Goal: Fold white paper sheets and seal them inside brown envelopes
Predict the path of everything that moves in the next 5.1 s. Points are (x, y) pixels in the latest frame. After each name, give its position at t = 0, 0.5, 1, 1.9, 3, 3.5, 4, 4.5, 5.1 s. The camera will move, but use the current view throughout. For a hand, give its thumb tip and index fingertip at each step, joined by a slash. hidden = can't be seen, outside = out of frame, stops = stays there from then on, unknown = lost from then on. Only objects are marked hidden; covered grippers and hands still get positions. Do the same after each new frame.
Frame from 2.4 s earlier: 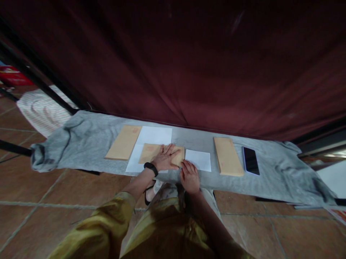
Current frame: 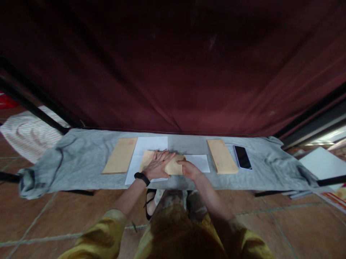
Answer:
brown envelope: (162, 163) (167, 168) (171, 174) (164, 169) (160, 164) (159, 164) (159, 165) (159, 163) (163, 165)
folded white paper: (197, 163) (197, 163) (197, 163) (197, 163) (195, 164) (196, 164) (191, 166) (191, 164) (185, 166)
left hand: (170, 177)/(174, 154) (173, 181)/(181, 160) (176, 188)/(189, 168) (171, 180)/(179, 159) (166, 175)/(171, 153) (166, 176)/(171, 153) (166, 176)/(171, 153) (166, 174)/(170, 152) (169, 176)/(175, 154)

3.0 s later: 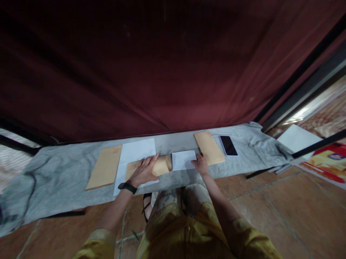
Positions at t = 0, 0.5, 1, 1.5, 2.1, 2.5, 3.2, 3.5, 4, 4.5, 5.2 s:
brown envelope: (148, 168) (148, 168) (148, 169) (147, 167) (151, 168) (154, 166) (161, 165) (165, 161) (172, 154) (179, 153) (177, 152)
folded white paper: (184, 160) (184, 161) (180, 163) (180, 162) (175, 165) (175, 165) (178, 163) hidden hidden hidden hidden
left hand: (156, 177)/(158, 155) (157, 178)/(158, 154) (157, 178)/(158, 154) (157, 176)/(157, 154) (160, 178)/(163, 154) (162, 177)/(165, 154) (167, 177)/(171, 154) (170, 174)/(173, 155) (178, 174)/(172, 166) (183, 172)/(179, 166) (176, 172)/(177, 164)
right hand: (193, 162)/(194, 161) (193, 164)/(192, 163) (190, 165)/(189, 166) (188, 161)/(189, 162) (180, 165)/(178, 164) (180, 163)/(178, 167) (179, 168)/(175, 168) (182, 167)/(179, 164) (185, 164)/(187, 158) (189, 164)/(192, 158) (188, 167)/(186, 159)

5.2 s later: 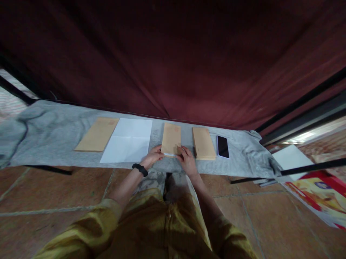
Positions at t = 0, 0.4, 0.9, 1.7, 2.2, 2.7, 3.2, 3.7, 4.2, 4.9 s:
left hand: (165, 157)/(168, 150) (165, 157)/(169, 151) (163, 158)/(165, 148) (161, 157)/(166, 155) (162, 157)/(166, 157) (163, 157)/(166, 157) (163, 158)/(167, 156) (165, 159)/(167, 157) (164, 155)/(165, 157) (172, 167)/(175, 160)
right hand: (178, 156)/(178, 148) (178, 157)/(177, 150) (176, 159)/(175, 152) (176, 159)/(174, 155) (176, 158)/(174, 155) (175, 158)/(173, 155) (175, 159)/(172, 154) (176, 161)/(173, 157) (177, 157)/(175, 156) (177, 157)/(176, 155)

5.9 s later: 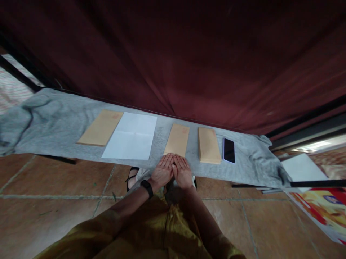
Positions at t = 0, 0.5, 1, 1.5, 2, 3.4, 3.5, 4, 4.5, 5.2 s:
left hand: (171, 169)/(175, 158) (171, 162)/(174, 156) (170, 157)/(172, 156) (169, 151)/(173, 149) (176, 161)/(177, 153) (171, 160)/(173, 151) (170, 159)/(172, 150) (170, 159)/(171, 150) (179, 163)/(182, 154) (172, 159)/(174, 150)
right hand: (173, 166)/(173, 157) (179, 162)/(179, 155) (182, 153)/(184, 150) (184, 148)/(187, 146) (186, 150)/(186, 145) (175, 159)/(177, 152) (175, 159)/(177, 151) (182, 160)/(184, 152) stops

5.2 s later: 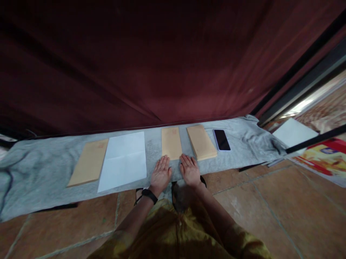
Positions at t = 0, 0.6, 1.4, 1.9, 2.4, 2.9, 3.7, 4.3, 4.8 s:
left hand: (170, 169)/(169, 159) (168, 170)/(169, 158) (170, 170)/(172, 160) (175, 170)/(175, 160) (171, 171)/(168, 160) (169, 171)/(165, 160) (168, 171)/(166, 160) (165, 160)/(164, 154) (167, 157)/(165, 159)
right hand: (181, 165)/(180, 157) (169, 167)/(168, 159) (178, 166)/(176, 159) (178, 167)/(176, 159) (179, 167)/(178, 158) (181, 166)/(181, 158) (175, 167)/(175, 158) stops

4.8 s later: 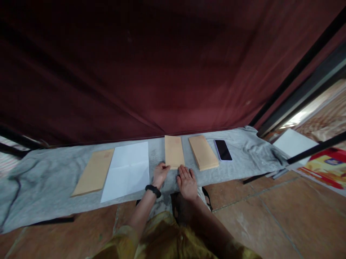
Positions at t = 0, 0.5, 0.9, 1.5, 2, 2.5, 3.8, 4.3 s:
brown envelope: (174, 152) (169, 148) (173, 148) (184, 152) (200, 146) (202, 149) stops
left hand: (170, 167)/(168, 169) (176, 164)/(173, 168) (172, 167)/(171, 170) (186, 168)/(182, 171) (202, 163)/(198, 166) (204, 163)/(200, 161) (203, 165)/(200, 161) (203, 168)/(201, 160)
right hand: (179, 177)/(178, 168) (178, 168)/(175, 163) (178, 165)/(179, 170) (196, 162)/(196, 165) (216, 157)/(213, 157) (218, 157)/(215, 156) (218, 161)/(217, 158) (217, 161)/(215, 159)

